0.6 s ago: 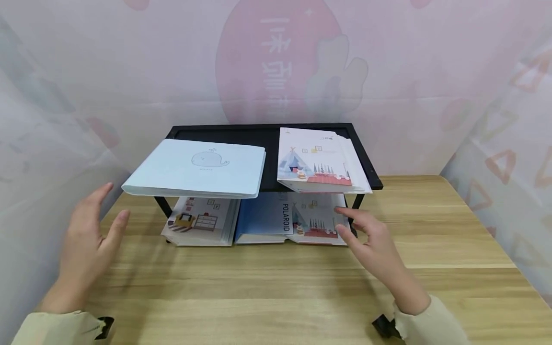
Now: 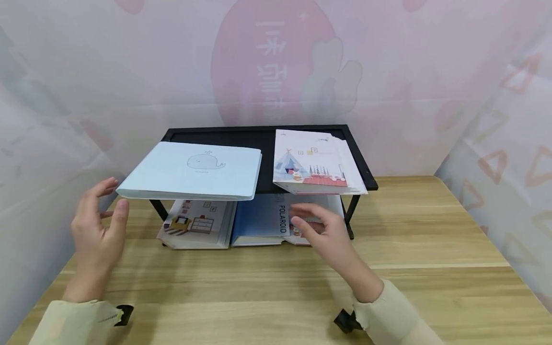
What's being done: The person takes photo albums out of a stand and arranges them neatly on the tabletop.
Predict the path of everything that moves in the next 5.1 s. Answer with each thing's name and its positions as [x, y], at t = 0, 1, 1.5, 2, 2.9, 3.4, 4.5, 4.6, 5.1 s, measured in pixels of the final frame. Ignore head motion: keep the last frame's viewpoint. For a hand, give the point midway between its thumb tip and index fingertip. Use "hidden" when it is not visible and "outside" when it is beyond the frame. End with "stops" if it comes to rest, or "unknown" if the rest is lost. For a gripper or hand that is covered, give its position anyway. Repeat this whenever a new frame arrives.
light blue whale photo album: [194, 170] [194, 170] [194, 170] [194, 170] [194, 171] [191, 176] [190, 175] [189, 175] [185, 176]
left hand: [114, 188] [114, 176] [120, 178] [124, 182] [125, 184] [123, 196] [130, 189] [128, 191] [122, 198]
right hand: [285, 214] [248, 202] [241, 198] [240, 196] [242, 196] [242, 201] [241, 197] [241, 199] [238, 201]

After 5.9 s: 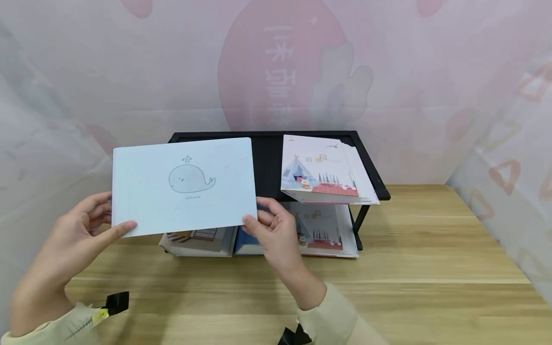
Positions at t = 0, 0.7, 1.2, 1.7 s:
right hand: [239, 209] [240, 210] [243, 207] [252, 201]

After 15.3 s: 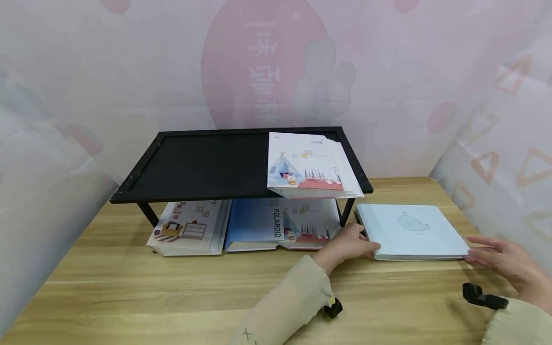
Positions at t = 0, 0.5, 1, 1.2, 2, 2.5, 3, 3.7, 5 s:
left hand: [367, 244] [365, 251] [380, 244] [384, 243] [368, 224] [343, 210] [302, 188] [260, 169] [272, 174]
right hand: [453, 245] [457, 234] unknown

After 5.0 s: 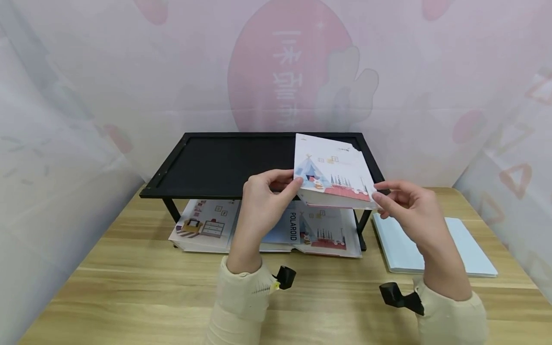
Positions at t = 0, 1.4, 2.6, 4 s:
white photo album with tent illustration: [333, 172] [334, 171] [332, 155] [339, 152]
right hand: [366, 192] [361, 189] [363, 178] [375, 176]

